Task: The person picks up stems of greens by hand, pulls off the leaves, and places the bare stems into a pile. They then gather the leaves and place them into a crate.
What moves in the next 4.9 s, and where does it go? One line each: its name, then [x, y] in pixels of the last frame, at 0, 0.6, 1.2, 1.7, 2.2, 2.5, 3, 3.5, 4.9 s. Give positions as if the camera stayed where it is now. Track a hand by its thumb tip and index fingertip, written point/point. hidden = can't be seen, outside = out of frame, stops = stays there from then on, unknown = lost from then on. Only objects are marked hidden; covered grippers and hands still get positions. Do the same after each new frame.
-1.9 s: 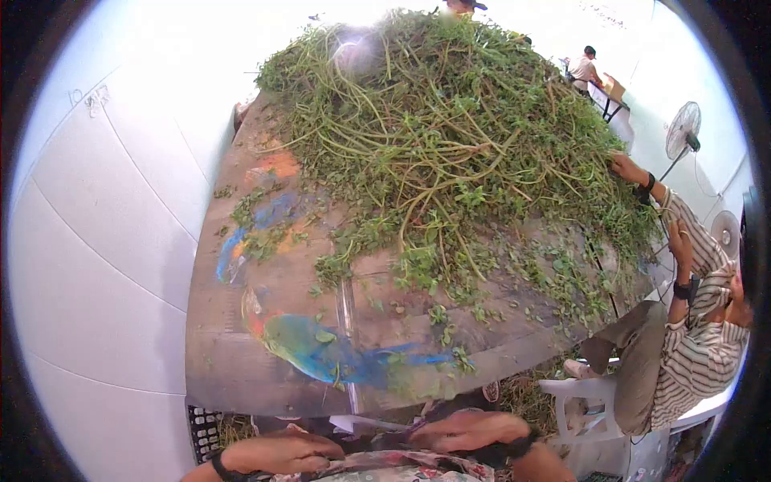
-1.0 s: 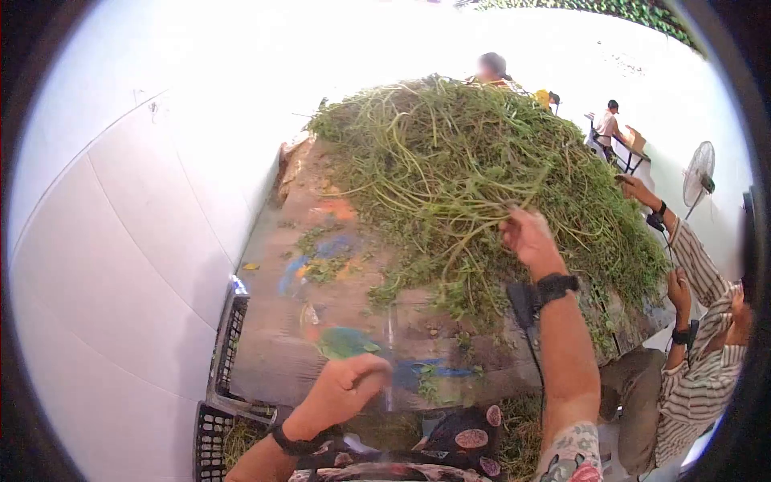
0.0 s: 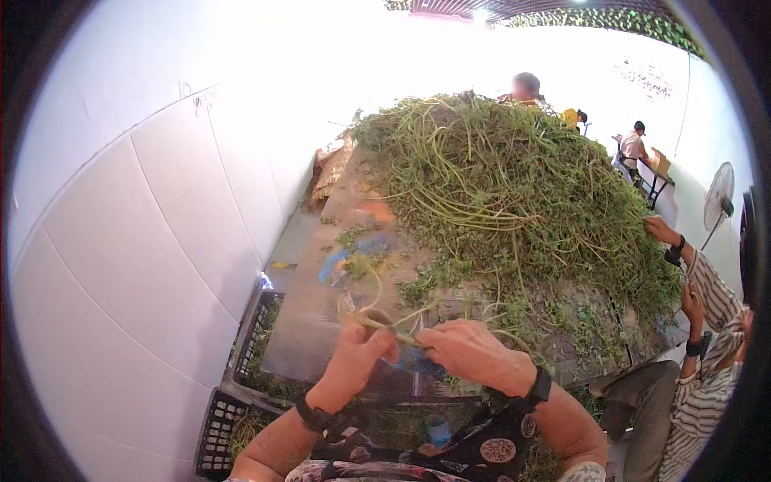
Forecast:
thick branching green stem: [410, 339] [431, 320] [413, 331] [390, 331] [398, 340] [402, 340] [403, 349] [399, 329] [378, 302]
left hand: [391, 331]/[392, 322] [354, 314]/[358, 307] [378, 325]/[383, 319] [387, 342]/[395, 333] [399, 351]/[399, 338] [398, 349]/[402, 343] [400, 352]/[403, 346] [403, 338]/[409, 338] [328, 307]/[341, 305]
right hand: [431, 356]/[428, 346] [517, 316]/[514, 298] [466, 318]/[454, 285] [418, 344]/[418, 330] [417, 358]/[421, 352] [411, 351]/[417, 348] [408, 366]/[416, 360] [418, 323]/[425, 319] [465, 322]/[458, 312]

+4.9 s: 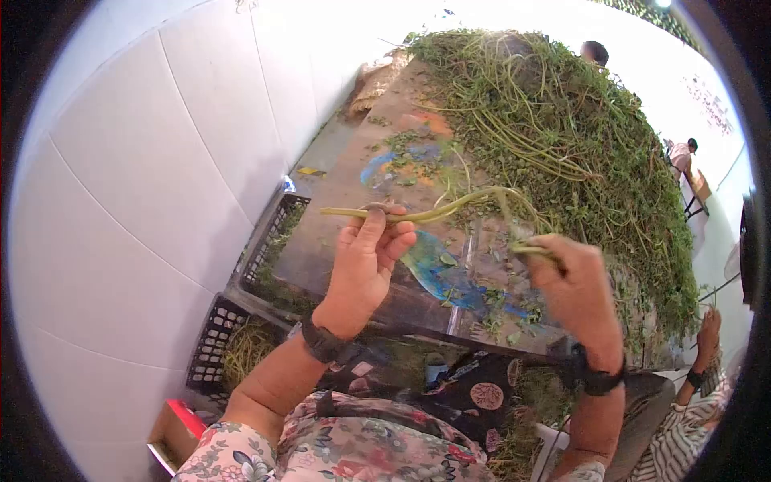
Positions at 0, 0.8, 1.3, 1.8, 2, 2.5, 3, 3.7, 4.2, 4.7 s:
thick branching green stem: [440, 212] [448, 221] [474, 233] [474, 237] [469, 246] [469, 248] [470, 250] [474, 246] stops
bunch of thin green side shoots: [536, 252] hidden hidden [622, 224] [543, 236] [546, 218] [564, 234] [651, 210] [588, 248] [649, 225]
left hand: [375, 208]/[389, 209] [388, 213]/[402, 217] [427, 228]/[434, 224] [426, 232]/[431, 225] [433, 245]/[439, 236] [443, 244]/[449, 240] [432, 243]/[438, 238] [423, 235]/[432, 232] [423, 236]/[432, 231] [418, 231]/[428, 229]
right hand: [538, 260]/[530, 247] [457, 239]/[455, 214] [466, 283]/[462, 278] [603, 238]/[601, 219] [554, 242]/[543, 222] [559, 225]/[561, 212] [572, 242]/[568, 224] [641, 210]/[637, 211] [585, 259]/[584, 247] [637, 226]/[631, 232]

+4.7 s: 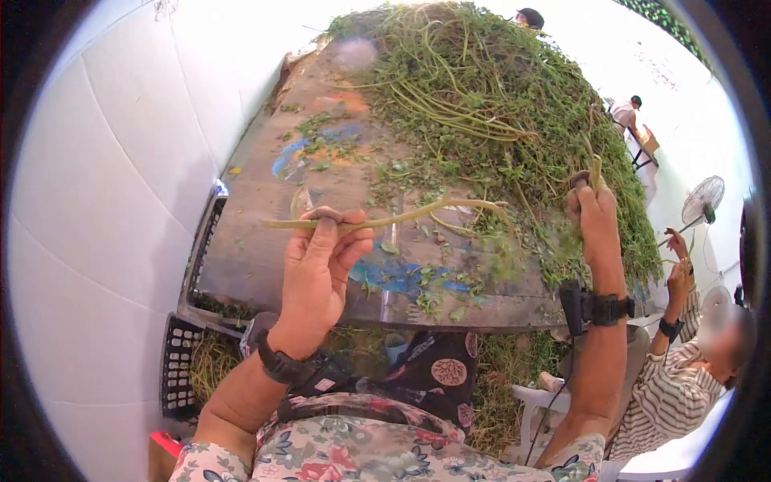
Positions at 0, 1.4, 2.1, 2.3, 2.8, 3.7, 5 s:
thick branching green stem: [392, 219] [401, 215] [417, 194] [413, 198] [420, 199] [430, 198] [368, 243]
bunch of thin green side shoots: [594, 178] [521, 228] [594, 215] [608, 215] [546, 225] [619, 243] [477, 255]
left hand: [326, 218]/[338, 214] [320, 217]/[332, 213] [310, 218]/[326, 213] [313, 216]/[328, 211] [312, 218]/[328, 212] [312, 219]/[328, 215] [320, 243]/[335, 233]
right hand: [580, 180]/[574, 187] [513, 242]/[510, 224] [591, 203]/[583, 204] [602, 204]/[593, 204] [533, 234]/[524, 224] [618, 228]/[611, 226] [481, 252]/[474, 225]

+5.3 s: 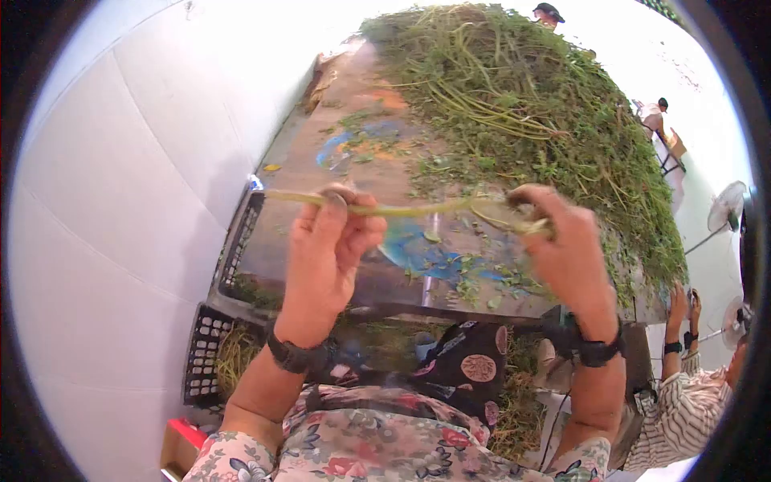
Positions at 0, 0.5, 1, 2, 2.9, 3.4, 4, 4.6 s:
thick branching green stem: [398, 211] [132, 246] [176, 280] hidden hidden hidden hidden hidden
bunch of thin green side shoots: [532, 227] [566, 254] [489, 263] [447, 165] [464, 183] [497, 155] [540, 153] [542, 145]
handful of green leaves: hidden hidden hidden [420, 212] [419, 213] [417, 204] [445, 204] [442, 201]
left hand: [326, 196]/[347, 194] [116, 229]/[121, 225] [181, 273]/[179, 270] [418, 192]/[436, 191] [438, 211]/[441, 203] [426, 204]/[426, 206] [454, 205]/[451, 203] [452, 203]/[461, 197]
right hand: [531, 228]/[526, 195] [585, 232]/[561, 227] [497, 236]/[485, 238] [440, 152]/[436, 168] [455, 177]/[459, 200] [483, 147]/[465, 164] [537, 140]/[515, 148] [545, 131]/[534, 129]

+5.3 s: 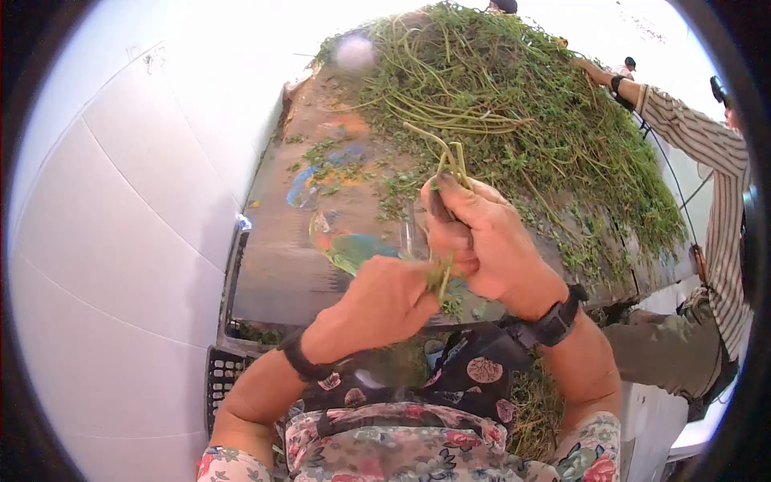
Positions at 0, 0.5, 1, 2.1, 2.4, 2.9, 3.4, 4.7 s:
bunch of thin green side shoots: [451, 169] [484, 219] [426, 214] [624, 225] [590, 185] [545, 170] [615, 126] [511, 150]
handful of green leaves: [436, 280] [324, 260] [331, 245] [349, 240] [355, 248] [357, 248] [351, 248] [404, 253]
slender pale green stem: hidden hidden hidden [552, 201] [552, 201] [548, 185] [566, 143] [475, 171]
left hand: [432, 292]/[422, 293] [313, 215]/[329, 231] [346, 236]/[350, 238] [360, 229]/[367, 257] [372, 235]/[376, 261] [380, 242]/[379, 262] [379, 245]/[380, 256] [427, 245]/[442, 258]
right hand: [447, 175]/[433, 199] [469, 223]/[482, 222] [426, 233]/[437, 232] [610, 221]/[601, 235] [589, 192]/[585, 201] [551, 186]/[554, 179] [595, 113]/[595, 119] [507, 114]/[505, 119]

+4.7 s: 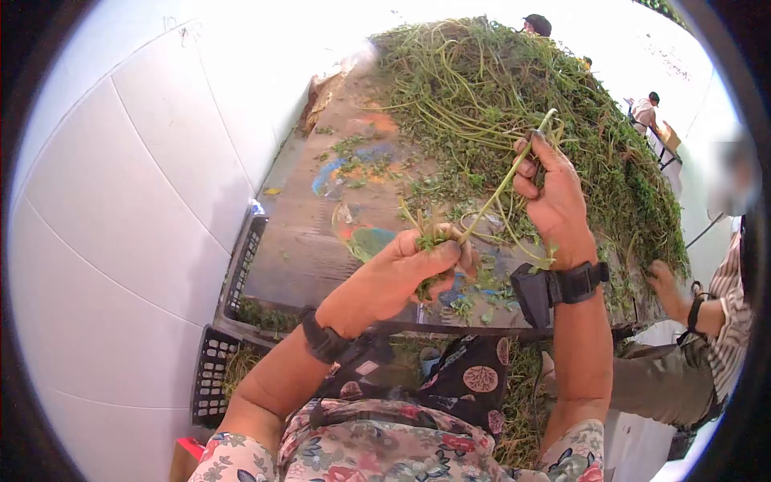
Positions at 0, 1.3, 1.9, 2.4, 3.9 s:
bunch of thin green side shoots: [536, 169] [610, 147] [588, 166] [595, 184] [491, 193]
handful of green leaves: [430, 251] [462, 361] [429, 234] [414, 253] [379, 259]
slender pale green stem: [504, 183] [566, 139] [520, 178] [542, 197] [474, 186]
left hand: [454, 245]/[465, 260] [479, 361]/[468, 364] [449, 225]/[454, 209] [420, 234]/[425, 234] [370, 215]/[380, 229]
right hand: [537, 134]/[534, 139] [595, 135]/[593, 133] [567, 160]/[563, 155] [590, 177]/[571, 180] [505, 205]/[502, 195]

